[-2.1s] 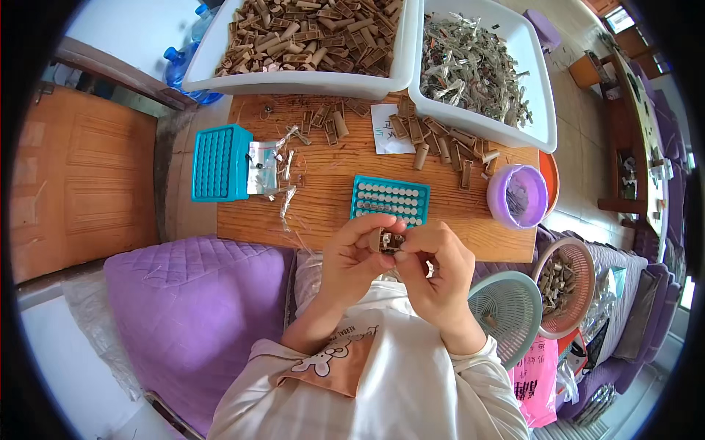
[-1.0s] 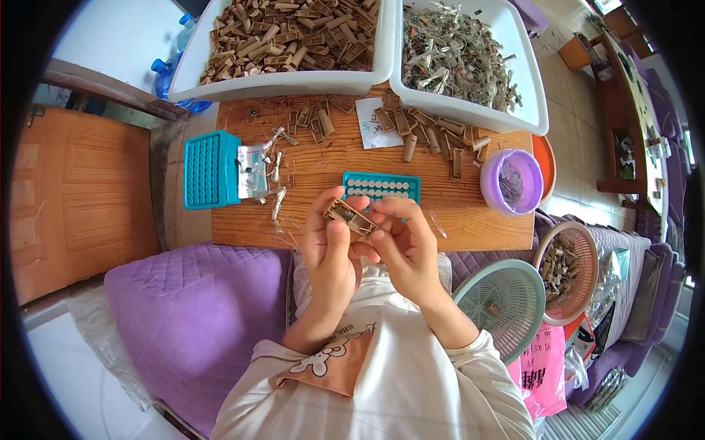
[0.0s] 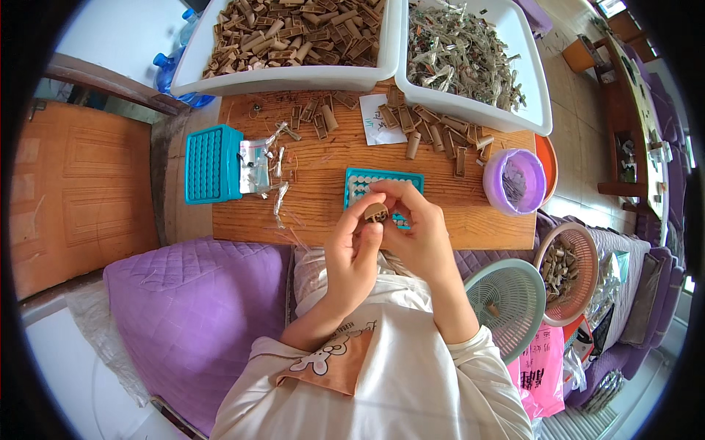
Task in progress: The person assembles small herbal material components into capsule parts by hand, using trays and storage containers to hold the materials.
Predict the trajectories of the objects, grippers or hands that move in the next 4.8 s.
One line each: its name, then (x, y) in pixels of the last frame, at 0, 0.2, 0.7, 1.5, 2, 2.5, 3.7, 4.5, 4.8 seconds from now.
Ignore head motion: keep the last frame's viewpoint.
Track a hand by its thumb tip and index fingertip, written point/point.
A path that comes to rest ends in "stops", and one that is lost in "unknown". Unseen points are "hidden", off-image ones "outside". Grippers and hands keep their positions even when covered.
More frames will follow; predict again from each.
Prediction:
brown cork-shaped casing with light module: (376, 213) (382, 208) (368, 213) (381, 226) (375, 230) (384, 238) (385, 243) (410, 265) (392, 241)
left hand: (378, 223)/(376, 196) (378, 209)/(379, 183) (361, 208)/(365, 192) (383, 225)/(389, 208) (375, 230)/(381, 214) (387, 246)/(393, 226) (386, 251)/(392, 230) (410, 275)/(415, 257) (396, 250)/(406, 236)
right hand: (384, 218)/(382, 188) (406, 207)/(400, 178) (421, 205)/(422, 189) (415, 228)/(415, 211) (419, 229)/(421, 220) (401, 247)/(398, 237) (394, 243)/(399, 238) (418, 266)/(418, 237) (451, 174)/(456, 164)

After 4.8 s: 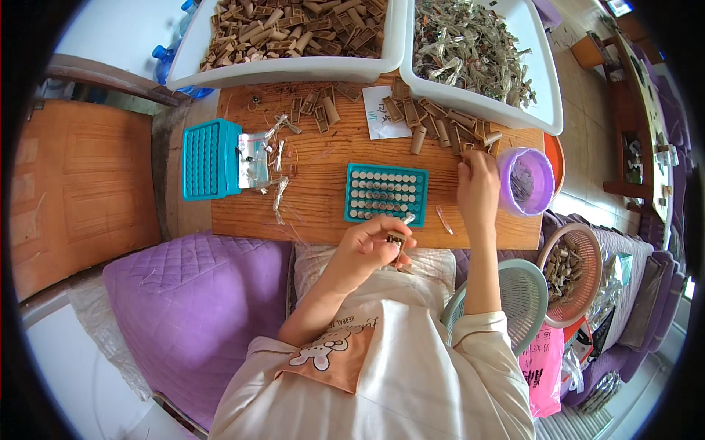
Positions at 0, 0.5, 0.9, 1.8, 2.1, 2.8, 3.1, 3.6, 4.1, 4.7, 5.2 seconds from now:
brown cork-shaped casing with light module: (394, 242) (381, 210) (384, 216) (383, 233) (384, 226) (380, 220) (391, 227) (402, 235) (406, 236) (418, 256) (427, 256)
brown half-shell cover: hidden (476, 157) (444, 200) (386, 234) (388, 229) (383, 222) (393, 228) (403, 235) (407, 236) (419, 256) (428, 256)
small clear plastic tab: hidden hidden hidden hidden hidden hidden (531, 170) (536, 173) (448, 214) (430, 242) (438, 245)
left hand: (399, 251)/(409, 237) (365, 205)/(378, 187) (371, 217)/(378, 191) (390, 242)/(397, 218) (379, 230)/(394, 212) (370, 218)/(395, 214) (379, 218)/(401, 209) (387, 229)/(405, 211) (386, 220)/(414, 219) (408, 238)/(429, 238) (419, 242)/(437, 238)
right hand: (458, 171)/(463, 161) (472, 173)/(475, 165) (434, 212)/(451, 197) (382, 251)/(381, 235) (404, 248)/(404, 224) (523, 172)/(523, 164) (537, 176)/(535, 170) (541, 178)/(541, 171) (457, 214)/(456, 206) (437, 238)/(439, 238) (443, 244)/(447, 241)

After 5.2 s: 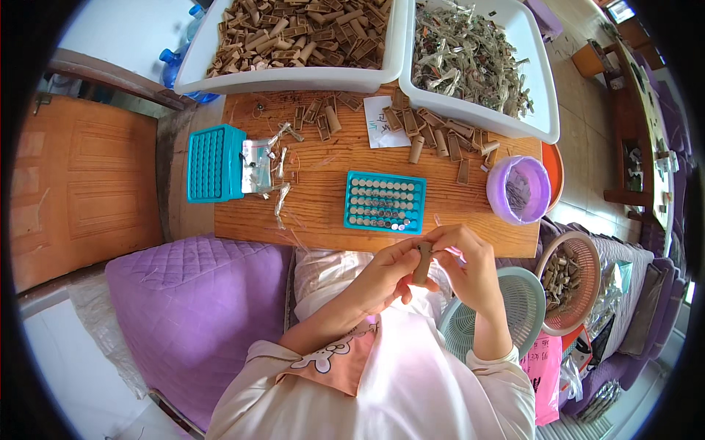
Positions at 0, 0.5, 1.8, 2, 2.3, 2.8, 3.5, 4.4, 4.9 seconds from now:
brown cork-shaped casing with light module: (423, 262) (422, 265) (411, 261) (426, 272) (509, 304) hidden hidden hidden hidden
brown half-shell cover: (424, 262) (423, 265) (412, 261) (427, 274) (509, 304) hidden hidden hidden hidden
brown half-shell casing: (333, 119) (333, 119) (333, 119) (333, 119) (333, 119) hidden hidden (373, 250) (354, 270)
wire light bundle with circuit module: hidden hidden hidden hidden hidden hidden (498, 44) (393, 237) (386, 261)
left hand: (415, 248)/(433, 245) (412, 248)/(435, 243) (408, 249)/(420, 238) (421, 259)/(435, 248) (362, 168)/(366, 151) (330, 132)/(333, 119) (337, 117)/(335, 109) (408, 256)/(398, 219) (389, 270)/(383, 245)
right hand: (439, 250)/(443, 247) (449, 250)/(452, 250) (428, 249)/(431, 246) (438, 259)/(440, 248) (518, 301)/(520, 285) (518, 176)/(518, 161) (508, 36)/(499, 33) (412, 237)/(397, 236) (393, 266)/(394, 244)

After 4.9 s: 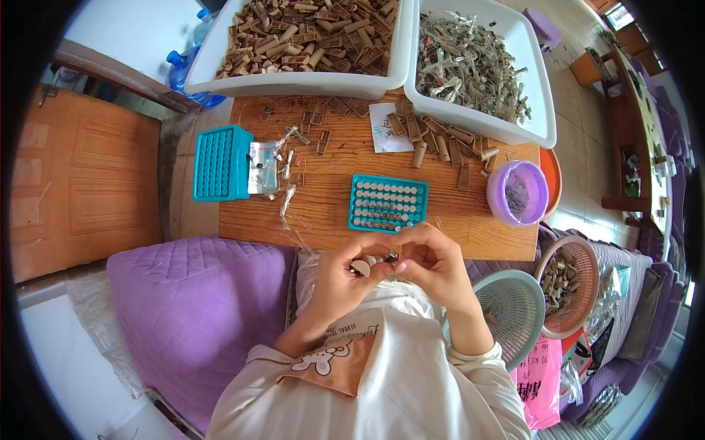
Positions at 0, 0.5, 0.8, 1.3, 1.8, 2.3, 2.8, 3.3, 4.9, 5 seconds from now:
brown half-shell casing: (359, 267) (349, 252) (365, 242) (375, 235) (382, 244) (387, 243) (372, 233) (369, 224) (378, 230) (380, 226)
wire light bundle with circuit module: (391, 258) (387, 258) (398, 248) (385, 243) (391, 249) (391, 248) (375, 235) (372, 227) (380, 231) (382, 228)
left hand: (394, 267)/(388, 243) (371, 257)/(374, 229) (343, 227)/(371, 217) (367, 241)/(381, 218) (374, 250)/(376, 220) (390, 259)/(386, 223) (366, 238)/(363, 208) (355, 223)/(362, 198) (379, 231)/(382, 211) (383, 232)/(386, 212)
right hand: (398, 263)/(399, 242) (398, 264)/(402, 245) (402, 254)/(413, 241) (394, 249)/(399, 245) (399, 253)/(406, 248) (399, 253)/(403, 248) (394, 250)/(398, 229) (386, 250)/(391, 220) (411, 216)/(413, 208) (395, 231)/(395, 219)

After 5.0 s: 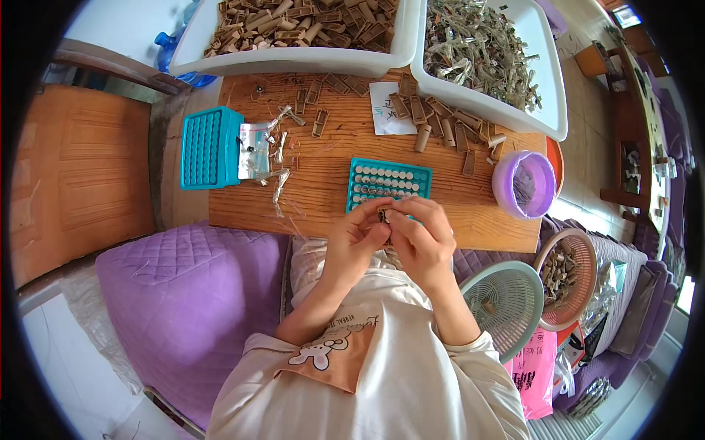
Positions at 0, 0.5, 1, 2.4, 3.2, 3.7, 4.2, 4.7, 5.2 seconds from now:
brown half-shell casing: (383, 218) (381, 225) (387, 227) (377, 231) (395, 242) (398, 253) (384, 226) (391, 222) (399, 228)
brown half-shell cover: (469, 163) (469, 163) (469, 163) (469, 163) (469, 163) (470, 162) (463, 205) (446, 227) (434, 228)
wire light bundle with circuit module: (383, 218) (381, 221) (387, 222) (377, 226) (395, 242) (398, 249) (384, 221) (391, 221) (404, 230)
left hand: (385, 223)/(388, 200) (382, 222)/(389, 208) (387, 225)/(393, 210) (377, 225)/(384, 214) (401, 253)/(404, 233) (403, 260)/(412, 246) (378, 218)/(386, 200) (382, 223)/(384, 198) (404, 241)/(402, 207)
right hand: (398, 222)/(399, 210) (424, 191)/(426, 178) (423, 193)/(424, 186) (420, 202)/(423, 191) (411, 253)/(413, 245) (467, 202)/(467, 177) (458, 208)/(461, 199) (438, 242)/(443, 214) (424, 246)/(437, 219)

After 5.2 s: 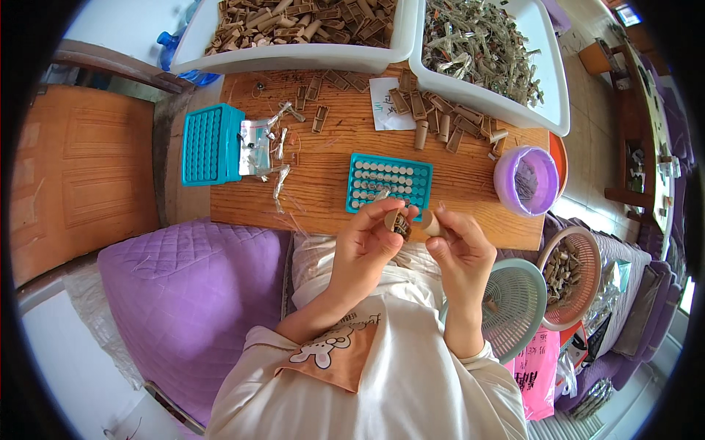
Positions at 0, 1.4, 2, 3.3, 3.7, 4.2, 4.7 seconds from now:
brown half-shell casing: (397, 223) (390, 229) (364, 206) (380, 216) (396, 231) (403, 238) (406, 236)
brown half-shell cover: (431, 223) (395, 231) (369, 208) (384, 218) (400, 232) (404, 239) (408, 236)
small clear plastic tab: hidden hidden hidden (533, 169) (452, 213) (417, 223) hidden
left hand: (401, 237)/(399, 202) (388, 241)/(407, 215) (351, 197)/(377, 194) (368, 206)/(394, 206) (377, 211)/(411, 208) (382, 216)/(417, 217) (395, 218)/(418, 211)
right hand: (422, 242)/(435, 214) (379, 253)/(387, 219) (526, 179)/(529, 168) (542, 175)/(541, 171) (459, 213)/(458, 206) (425, 221)/(426, 213) (423, 225)/(426, 223)

